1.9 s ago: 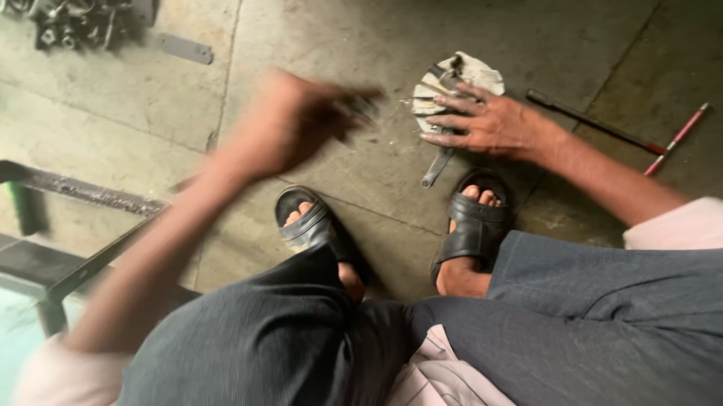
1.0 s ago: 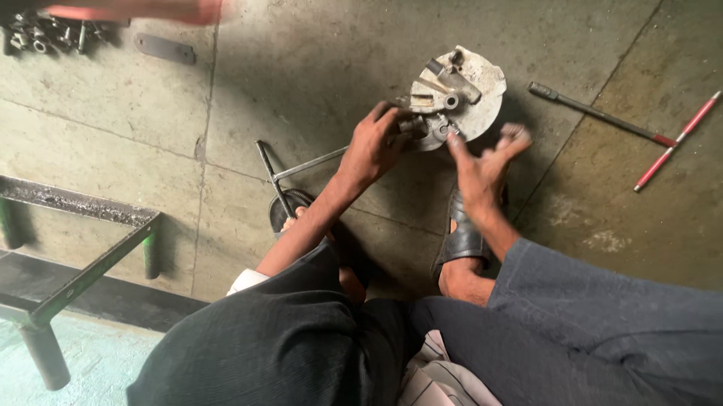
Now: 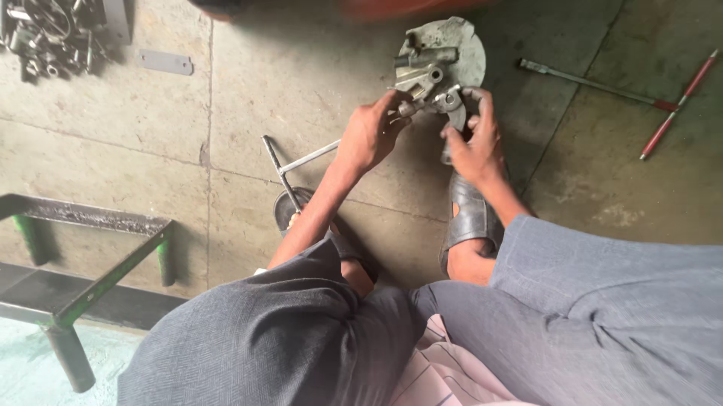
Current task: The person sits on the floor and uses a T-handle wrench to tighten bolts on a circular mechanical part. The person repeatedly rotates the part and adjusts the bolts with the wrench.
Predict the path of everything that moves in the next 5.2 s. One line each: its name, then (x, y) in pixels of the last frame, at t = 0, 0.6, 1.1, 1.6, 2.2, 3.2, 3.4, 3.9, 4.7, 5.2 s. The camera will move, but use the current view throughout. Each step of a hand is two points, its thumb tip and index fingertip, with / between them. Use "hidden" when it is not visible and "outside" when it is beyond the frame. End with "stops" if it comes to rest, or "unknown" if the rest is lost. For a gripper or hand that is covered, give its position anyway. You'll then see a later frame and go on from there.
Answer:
round metal brake plate with lever arm: (441, 65) (442, 63) (442, 70) (449, 84) (443, 95) (466, 97) (472, 108) (472, 111) (485, 117) (485, 117)
plain steel T-handle socket wrench: (337, 145) (345, 140) (340, 146) (336, 140) (340, 143) (349, 140) (348, 126) (343, 108) (350, 93) (349, 106)
red-handled T socket wrench: (612, 90) (612, 90) (612, 90) (612, 90) (612, 90) (613, 98) (611, 101) (601, 190) (587, 184) (581, 184)
left hand: (410, 126)/(409, 101) (413, 118)/(409, 99) (411, 126)/(398, 109) (406, 141)/(406, 126) (435, 149)/(406, 117) (439, 150)/(412, 110) (450, 158)/(427, 114) (428, 149)/(426, 101) (388, 130)/(399, 110) (364, 121)/(371, 107)
right hand: (451, 129)/(468, 91) (451, 128)/(452, 90) (428, 146)/(449, 97) (430, 160)/(446, 113) (444, 140)/(442, 118) (660, 120)/(678, 118) (659, 125)/(647, 117) (662, 216)/(648, 209) (644, 199)/(636, 196) (633, 198)/(628, 189)

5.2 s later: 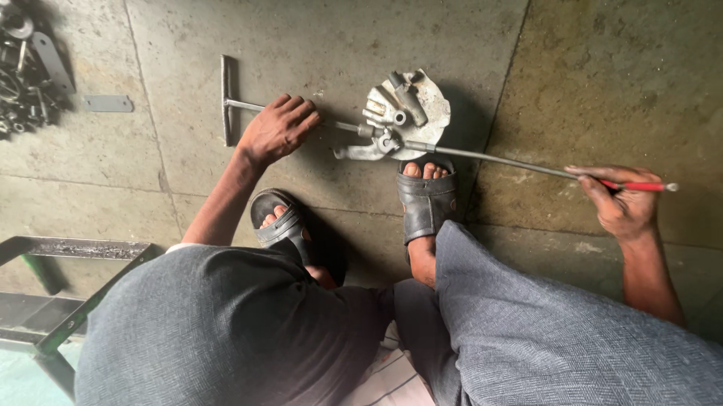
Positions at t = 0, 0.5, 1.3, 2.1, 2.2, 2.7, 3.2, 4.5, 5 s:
round metal brake plate with lever arm: (408, 114) (408, 114) (409, 101) (404, 97) (405, 100) (402, 101) (404, 104) (400, 101) (391, 102)
plain steel T-handle socket wrench: (291, 115) (312, 134) (320, 153) (309, 143) (310, 144) (308, 144) (310, 142) (289, 94) (287, 100)
red-handled T socket wrench: (531, 167) (571, 133) (564, 93) stops
left hand: (309, 128)/(313, 114) (329, 132)/(330, 124) (326, 165)/(337, 152) (314, 153)/(343, 126) (315, 153)/(344, 127) (316, 151)/(343, 126) (332, 150)/(353, 133) (373, 108)/(358, 71) (398, 128)/(364, 62)
right hand: (583, 177)/(577, 168) (625, 162)/(627, 157) (385, 141)/(406, 120) (400, 138)/(404, 128) (398, 138)/(402, 129) (398, 144)/(398, 129) (400, 144)/(404, 133) (399, 140)/(395, 136) (396, 139)/(398, 129)

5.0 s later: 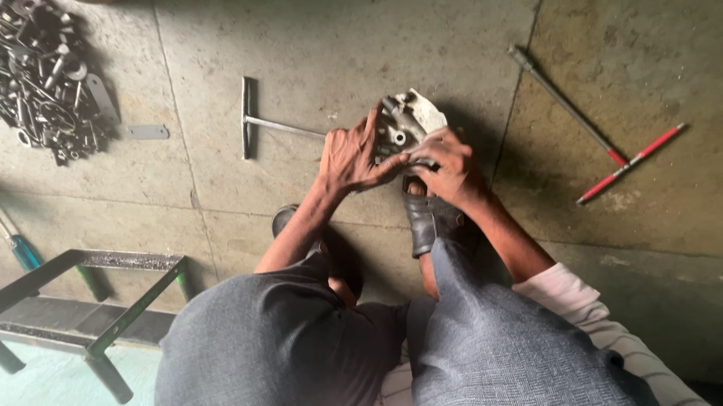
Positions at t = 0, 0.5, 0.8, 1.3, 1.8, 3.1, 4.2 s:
round metal brake plate with lever arm: (409, 127) (416, 130) (420, 125) (425, 124) (421, 147) stops
plain steel T-handle socket wrench: (311, 133) (317, 127) (316, 123) (315, 127) (322, 132) (322, 191) (332, 194)
red-handled T socket wrench: (576, 115) (576, 115) (586, 109) (561, 208) (535, 207) (544, 160) (552, 152)
left hand: (417, 155)/(382, 93) (412, 175)/(383, 95) (413, 176)/(383, 92) (405, 179)/(382, 96) (357, 140)/(369, 128) (354, 193)/(361, 182) (359, 199)/(370, 185)
right hand: (415, 165)/(417, 157) (584, 127)/(607, 106) (615, 152)/(636, 151) (620, 227)/(611, 213) (586, 225)/(584, 213) (611, 165)/(595, 151) (613, 126)/(611, 136)

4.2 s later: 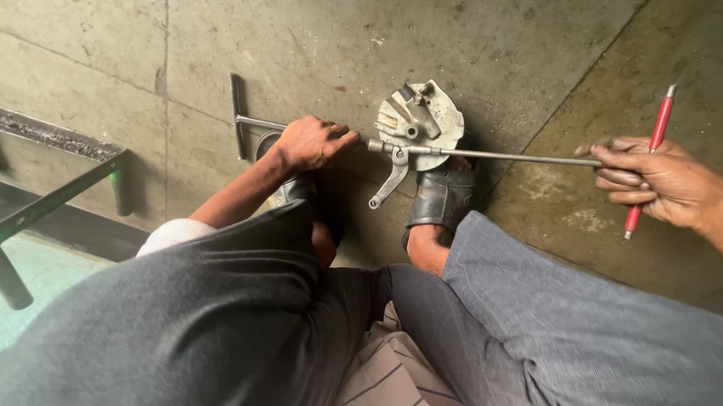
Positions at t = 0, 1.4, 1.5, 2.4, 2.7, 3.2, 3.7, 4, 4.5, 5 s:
plain steel T-handle socket wrench: (307, 132) (297, 125) (300, 125) (298, 116) (301, 128) (296, 124) (289, 129) (288, 115) (286, 107) (296, 129)
red-handled T socket wrench: (542, 159) (545, 147) (546, 150) (536, 147) (537, 147) (533, 143) (516, 164) (533, 154) (539, 136) (560, 158)
left hand: (336, 147)/(352, 135) (353, 135)/(371, 118) (354, 135)/(370, 117) (361, 130)/(369, 117) (363, 139)/(371, 122) (365, 133)/(376, 114) (361, 140)/(373, 117) (363, 139)/(369, 122) (364, 150)/(362, 123) (352, 143)/(368, 131)
right hand: (607, 152)/(601, 162) (614, 152)/(581, 141) (620, 154)/(581, 145) (635, 128)/(620, 135) (627, 132)/(638, 110) (626, 143)/(629, 104) (582, 170)/(568, 156) (606, 165)/(570, 150) (615, 151)/(593, 131) (655, 156)/(636, 151)

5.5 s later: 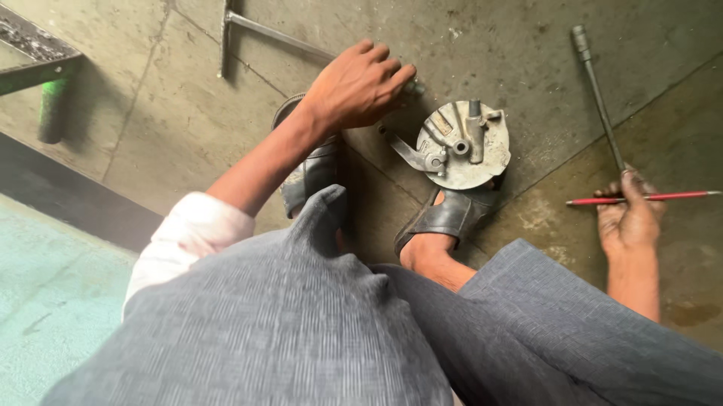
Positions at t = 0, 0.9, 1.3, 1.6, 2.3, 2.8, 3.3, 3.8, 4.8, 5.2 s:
round metal brake plate with lever arm: (464, 144) (467, 143) (468, 146) (468, 145) (466, 146) (469, 150) (484, 129) (516, 85) (495, 175) (479, 147)
left hand: (401, 98)/(403, 69) (423, 165)/(436, 141) (415, 165)/(433, 145) (418, 165)/(434, 143) (426, 173)/(427, 147) (436, 183)/(416, 139) (451, 161)/(434, 112) (478, 135)/(468, 63) (458, 126)/(481, 100) (439, 112)/(482, 73)
right hand: (630, 176)/(632, 175) (445, 176)/(454, 164) (450, 173)/(456, 163) (450, 171)/(457, 164) (454, 170)/(480, 163) (452, 174)/(486, 153) (464, 151)/(529, 86) (489, 136)/(553, 78) (501, 140)/(524, 107) (485, 117)/(501, 85)

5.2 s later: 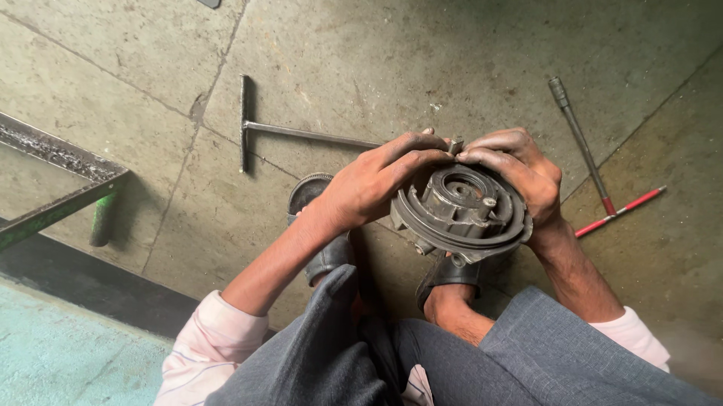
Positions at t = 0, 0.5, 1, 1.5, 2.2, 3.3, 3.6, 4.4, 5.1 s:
round metal brake plate with lever arm: (462, 206) (465, 161) (466, 157) (446, 145) (476, 135) (476, 121) (480, 118) (472, 118) (475, 103)
red-handled T socket wrench: (585, 155) (585, 155) (585, 155) (585, 155) (585, 155) (594, 184) (591, 176) (593, 170) (586, 172)
left hand: (421, 181)/(449, 148) (444, 204)/(446, 172) (452, 201)/(452, 182) (459, 183)/(453, 156) (466, 166)/(456, 163) (456, 142)/(449, 150) (459, 140)/(449, 143) (446, 118)/(438, 153) (447, 114)/(434, 149)
right hand: (462, 181)/(468, 154) (465, 207)/(463, 175) (469, 212)/(486, 152) (471, 180)/(482, 142) (546, 182)/(553, 177) (662, 222)/(651, 208) (653, 213)/(641, 197) (664, 204)/(637, 193) (698, 202)/(643, 178)

